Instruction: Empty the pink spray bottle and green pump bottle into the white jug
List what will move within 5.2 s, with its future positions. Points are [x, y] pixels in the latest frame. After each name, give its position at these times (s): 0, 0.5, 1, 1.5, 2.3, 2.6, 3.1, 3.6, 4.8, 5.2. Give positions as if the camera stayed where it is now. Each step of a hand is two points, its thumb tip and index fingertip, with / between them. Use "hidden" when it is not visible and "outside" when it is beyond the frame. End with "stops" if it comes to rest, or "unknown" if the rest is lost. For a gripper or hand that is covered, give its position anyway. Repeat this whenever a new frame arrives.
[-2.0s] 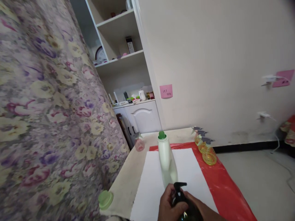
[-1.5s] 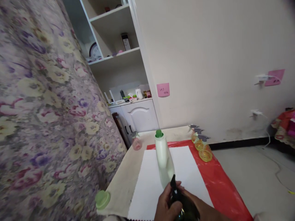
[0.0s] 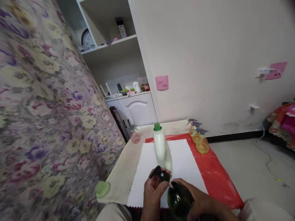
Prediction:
dark green pump bottle: [180, 200] [180, 200] [179, 199] [180, 195] [172, 132] [168, 127] [166, 125] [165, 124] stops
black pump head with tube: [161, 174] [158, 173] [148, 167] [133, 157] [140, 164] [143, 165] stops
left hand: [167, 181]/[165, 171] [163, 178]/[159, 168] [153, 170]/[150, 164] [138, 157]/[136, 156] [144, 163]/[145, 166] [145, 167]/[144, 168] [144, 169]/[144, 167] stops
right hand: outside/[172, 184] outside/[172, 186] outside/[172, 185] [189, 220]/[174, 180] [173, 141]/[171, 123] [171, 135]/[166, 119] [172, 132]/[164, 118] [171, 129]/[162, 118] [170, 125]/[160, 118] [170, 124]/[159, 118]

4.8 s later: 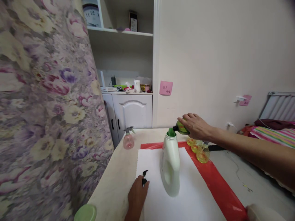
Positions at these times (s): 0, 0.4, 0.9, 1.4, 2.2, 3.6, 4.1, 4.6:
dark green pump bottle: [183, 127] [183, 126] [183, 125] [182, 124] [180, 122] [184, 124] [187, 126] [187, 135]
black pump head with tube: [144, 179] [144, 179] [144, 178] [144, 179] [145, 179] [145, 178] [145, 176] [144, 172]
left hand: [146, 182]/[145, 180] [146, 182]/[145, 180] [146, 182]/[145, 180] [146, 182]/[145, 180] [147, 182]/[146, 181] [147, 182]/[146, 179] [147, 180]/[146, 177] [148, 173]/[146, 172]
right hand: [191, 130]/[179, 121] [191, 129]/[178, 121] [192, 127]/[178, 121] [189, 126]/[176, 121] [183, 128]/[170, 125] [184, 136]/[171, 128] [186, 133]/[177, 128] [192, 145]/[184, 126]

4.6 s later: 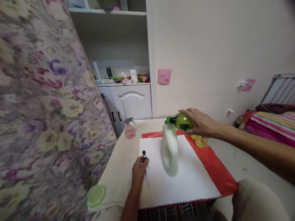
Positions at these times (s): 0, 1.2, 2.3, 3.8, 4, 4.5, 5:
dark green pump bottle: [183, 122] [194, 190] [201, 186] [221, 193] [219, 194] [219, 195] [215, 194]
black pump head with tube: [144, 158] [173, 170] [187, 174] [197, 164] [196, 164] [196, 166] [190, 167]
left hand: [148, 159]/[146, 158] [180, 172]/[170, 166] [196, 177]/[185, 168] [206, 172]/[196, 165] [203, 172]/[192, 163] [203, 173]/[194, 164] [200, 171]/[192, 165]
right hand: [188, 132]/[180, 114] [202, 214]/[187, 174] [208, 208]/[193, 170] [228, 186]/[204, 178] [227, 189]/[201, 175] [230, 191]/[202, 174] [229, 196]/[201, 176]

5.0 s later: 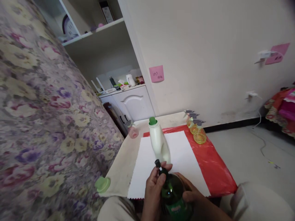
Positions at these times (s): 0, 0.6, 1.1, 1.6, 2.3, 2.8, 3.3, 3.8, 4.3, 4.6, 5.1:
dark green pump bottle: [175, 196] [175, 196] [174, 197] [174, 199] [171, 200] stops
left hand: [165, 174]/[166, 166] [165, 172]/[166, 168] [167, 174]/[168, 172] [166, 174]/[168, 174] [164, 176]/[165, 174] [164, 178]/[165, 171] [164, 177]/[166, 172] [165, 178]/[166, 172] [162, 178]/[166, 169] [158, 175]/[163, 171] [163, 178]/[165, 172]
right hand: [185, 200]/[169, 177] [183, 205]/[170, 176] [185, 203]/[169, 175] [183, 207]/[168, 176] [183, 206]/[167, 181] [184, 204]/[166, 179] [183, 203]/[166, 180] [183, 203]/[166, 179] [183, 203]/[165, 179] [181, 201]/[167, 179] [181, 207]/[167, 180]

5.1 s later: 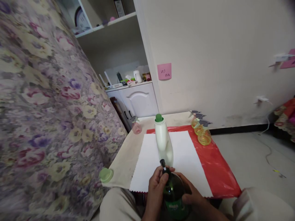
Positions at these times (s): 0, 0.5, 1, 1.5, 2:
dark green pump bottle: [176, 195] [176, 183] [173, 182] [173, 181] [171, 180]
left hand: [168, 173]/[169, 168] [178, 190]/[168, 168] [176, 191]/[169, 169] [174, 189]/[165, 165] [174, 191]/[162, 167]
right hand: [186, 203]/[172, 176] [173, 197]/[176, 169] [174, 200]/[175, 169] [172, 197]/[175, 167] [172, 195]/[174, 169]

